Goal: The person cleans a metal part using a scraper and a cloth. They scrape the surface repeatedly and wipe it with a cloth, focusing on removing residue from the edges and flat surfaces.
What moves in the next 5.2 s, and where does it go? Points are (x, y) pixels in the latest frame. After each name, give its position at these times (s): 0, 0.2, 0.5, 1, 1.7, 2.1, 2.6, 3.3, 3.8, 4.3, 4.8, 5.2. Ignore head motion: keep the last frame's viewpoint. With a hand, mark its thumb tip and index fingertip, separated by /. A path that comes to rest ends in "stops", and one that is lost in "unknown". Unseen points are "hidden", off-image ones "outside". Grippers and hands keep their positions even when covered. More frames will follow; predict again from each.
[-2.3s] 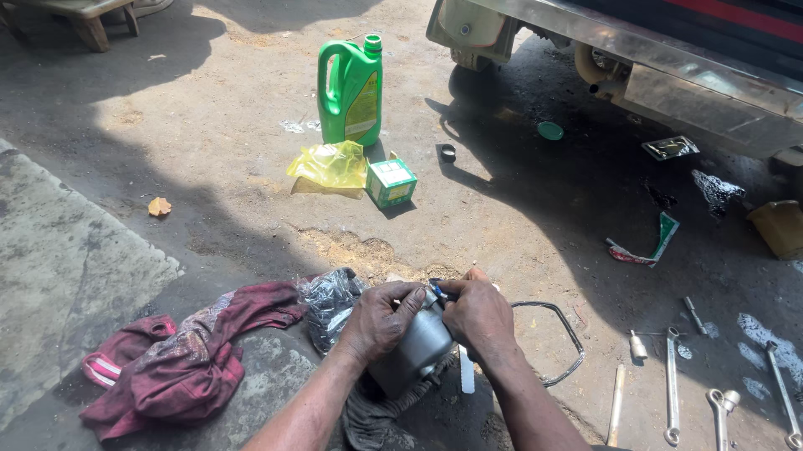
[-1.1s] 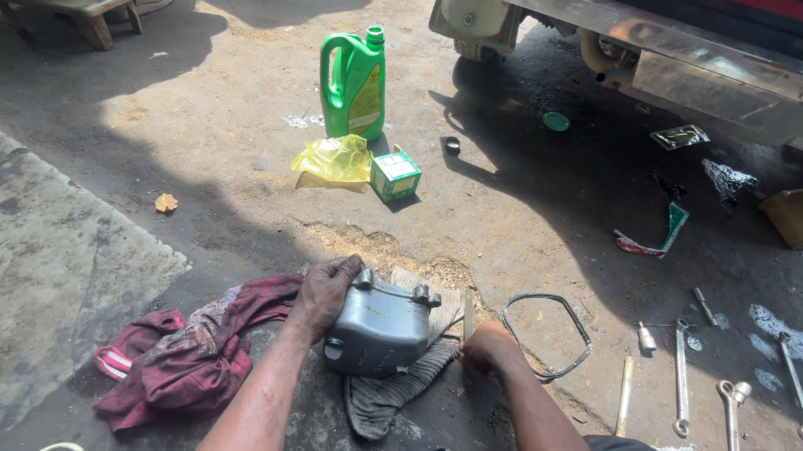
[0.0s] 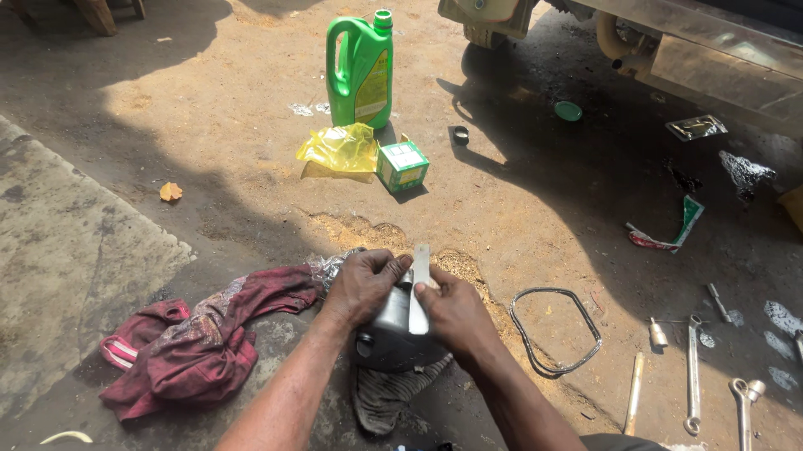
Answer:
grey metal engine cover: (397, 326) (395, 326) (425, 300) (411, 328) (409, 336) (409, 334) (405, 333) (408, 332) (411, 333) (431, 319) (437, 314) (441, 303)
flat metal scraper blade: (419, 291) (416, 292) (504, 230) (459, 277) (453, 280) (457, 281) (450, 269) (449, 268) (447, 257) (486, 254) (493, 358) (470, 332)
left hand: (411, 260)/(396, 285) (404, 250)/(396, 283) (385, 241)/(374, 285) (385, 269)/(391, 301) (387, 274)/(389, 307) (386, 273)/(388, 311) (384, 274)/(387, 305) (384, 272)/(387, 305) (395, 274)/(393, 314) (387, 271)/(390, 304) (387, 269)/(394, 310) (391, 269)/(406, 309)
right hand: (413, 295)/(421, 275) (413, 291)/(426, 270) (489, 252)/(491, 243) (432, 289)/(438, 299) (428, 292)/(432, 297) (431, 289)/(436, 293) (425, 290)/(432, 291) (425, 288)/(431, 286) (426, 281)/(433, 268) (474, 277)/(458, 269) (475, 321)/(474, 302) (472, 335)/(467, 303)

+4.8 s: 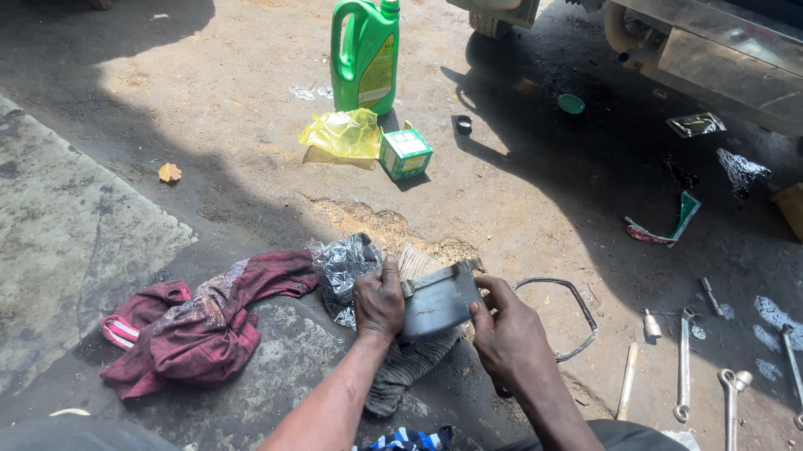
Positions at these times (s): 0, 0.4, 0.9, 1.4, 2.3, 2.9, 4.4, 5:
grey metal engine cover: (438, 301) (443, 291) stops
flat metal scraper blade: (494, 345) (472, 318) (467, 319) (466, 311) (473, 310) (467, 310) (455, 295) (462, 290)
left hand: (389, 255)/(395, 296) (395, 255)/(407, 296) stops
right hand: (476, 308)/(475, 290) (473, 322)/(469, 291) (470, 330)/(461, 308) (478, 330)/(466, 301) (477, 321)/(473, 292) (471, 325)/(469, 302) (456, 305)/(450, 279) (461, 305)/(458, 279)

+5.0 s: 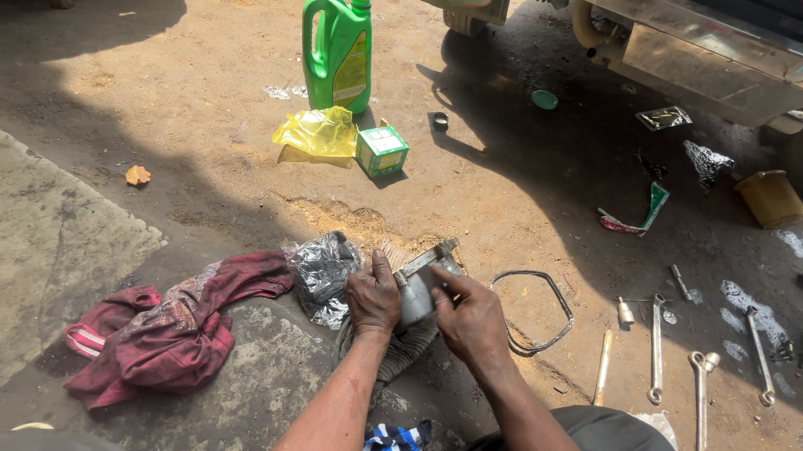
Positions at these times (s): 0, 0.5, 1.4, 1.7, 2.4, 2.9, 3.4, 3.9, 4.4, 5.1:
grey metal engine cover: (422, 283) (420, 283) (417, 289) (418, 288) (418, 293) (404, 311) (399, 291) (388, 293) stops
flat metal scraper blade: (439, 282) (421, 284) (420, 312) (421, 318) (413, 325) (422, 296) (440, 267) (460, 274) (434, 312) (445, 308)
left hand: (375, 249)/(389, 290) (376, 250)/(388, 278) (368, 256)/(376, 293) (369, 257)/(376, 295) (374, 262)/(377, 300) (367, 262)/(377, 302) (402, 310)/(383, 282) (355, 285)/(384, 240) stops
right hand: (438, 297)/(435, 271) (417, 293)/(414, 267) (416, 311)/(411, 291) (410, 305)/(407, 283) (402, 292)/(407, 272) (422, 270)/(428, 251) (411, 298)/(447, 257) (434, 290)/(464, 264) (445, 316)/(437, 318) (452, 310)/(449, 316)

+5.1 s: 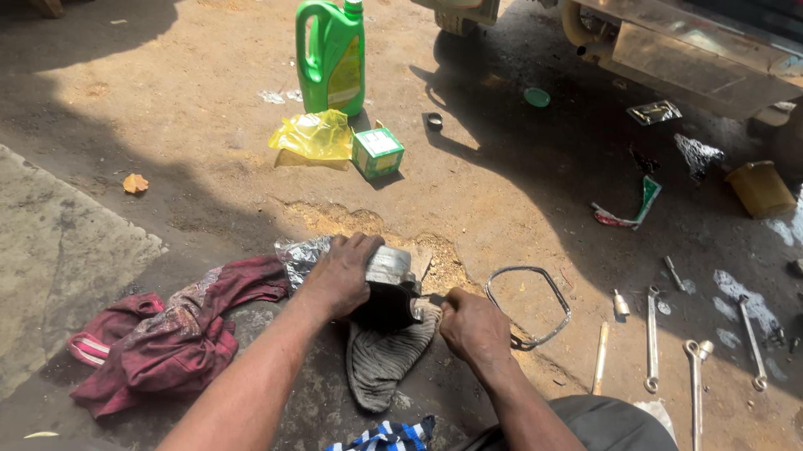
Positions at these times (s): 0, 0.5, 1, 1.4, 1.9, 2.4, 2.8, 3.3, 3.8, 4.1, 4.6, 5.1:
flat metal scraper blade: (442, 302) (445, 308) (456, 320) (459, 321) (457, 317) (463, 324) (450, 306) (434, 301) (429, 296) (435, 299) (430, 297) (472, 324)
left hand: (359, 281)/(379, 239) (359, 283)/(380, 243) (358, 278)/(379, 238) (359, 279)/(379, 239) (360, 280)/(378, 240) (360, 281)/(378, 243) (353, 274)/(371, 232) (355, 269)/(373, 229) (354, 265)/(372, 230) (353, 268)/(372, 232) (351, 266)/(369, 228) (352, 262)/(367, 227)
right hand: (448, 304)/(446, 310) (433, 309)/(439, 311) (436, 315)/(436, 315) (438, 320)/(434, 317) (438, 312)/(433, 312) (433, 315)/(433, 312) (447, 300)/(449, 305) (434, 307)/(431, 305) (430, 304)/(423, 313) (431, 301)/(429, 305) (428, 299)/(425, 306) (389, 412)/(389, 355)

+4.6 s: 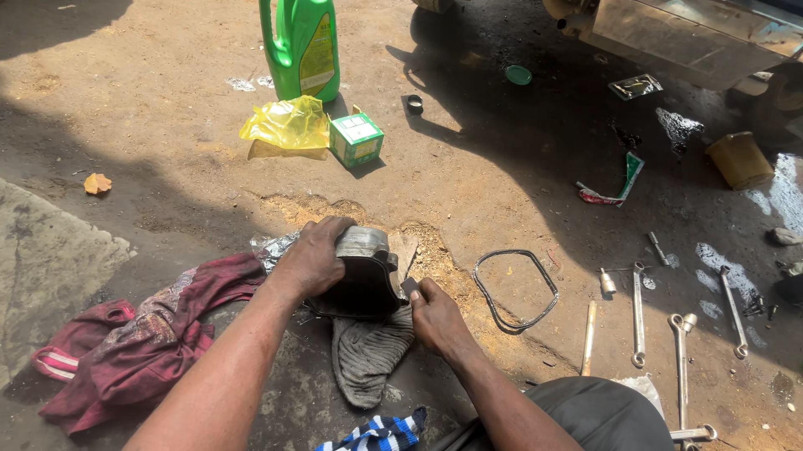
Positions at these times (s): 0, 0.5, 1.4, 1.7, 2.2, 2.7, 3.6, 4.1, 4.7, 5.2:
grey metal engine cover: (359, 271) (362, 267) (361, 271) (357, 269) (364, 273) (364, 268) (368, 267) (379, 242) (365, 293) (402, 279)
flat metal scraper blade: (413, 291) (453, 322) stops
blue and white striped cloth: (376, 433) (376, 433) (410, 295) (410, 287) (434, 276) (415, 293) (415, 301) (471, 256) (419, 331) (422, 346)
left hand: (333, 260)/(351, 220) (334, 256)/(348, 218) (334, 258)/(349, 220) (331, 257)/(347, 220) (336, 264)/(352, 227) (340, 257)/(357, 219) (344, 260)/(362, 220) (339, 240)/(355, 191) (345, 235)/(358, 226) (399, 262)/(398, 260)
right hand: (415, 289)/(413, 297) (379, 406)/(377, 348) (408, 300)/(404, 304) (405, 286)/(404, 300) (437, 260)/(436, 268) (407, 287)/(410, 289) (399, 270)/(395, 280) (465, 240)/(457, 248) (405, 309)/(398, 326) (421, 351)/(425, 330)

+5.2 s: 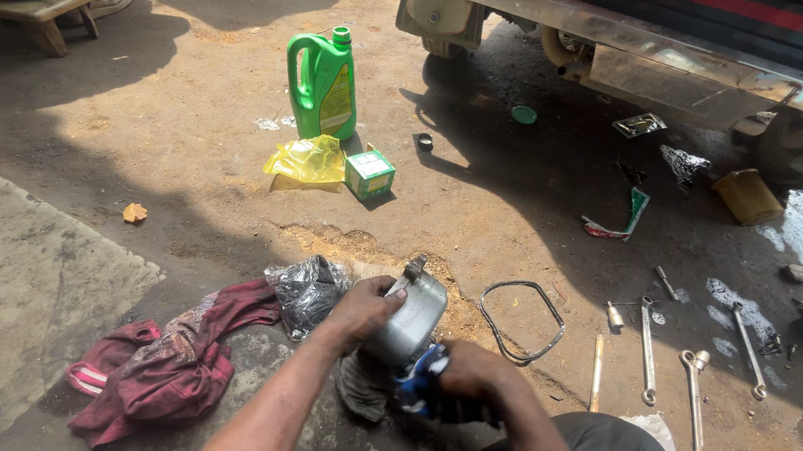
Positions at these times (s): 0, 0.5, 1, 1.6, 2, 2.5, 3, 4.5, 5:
grey metal engine cover: (409, 313) (379, 320) (369, 317) (373, 313) (368, 310) (411, 322) stops
flat metal scraper blade: (490, 367) (490, 367) (490, 367) (490, 367) (456, 363) (464, 306) (470, 279) (467, 269) (458, 265)
blue and white striped cloth: (427, 381) (421, 286) (405, 289) (316, 395) (335, 431) stops
left hand: (406, 296)/(406, 295) (374, 299)/(380, 294) (352, 275)/(338, 305) (341, 270)/(336, 306) (330, 260)/(327, 301) (410, 287)/(396, 304) (413, 290)/(395, 306) (402, 285)/(396, 292) (409, 284)/(408, 291)
right hand: (427, 386)/(432, 365) (428, 307)/(423, 302) (405, 298)/(406, 300) (356, 416)/(335, 406) (466, 372)/(467, 351) (466, 288)/(466, 271) (461, 288)/(449, 273) (478, 285)/(459, 260) (466, 268)/(430, 270)

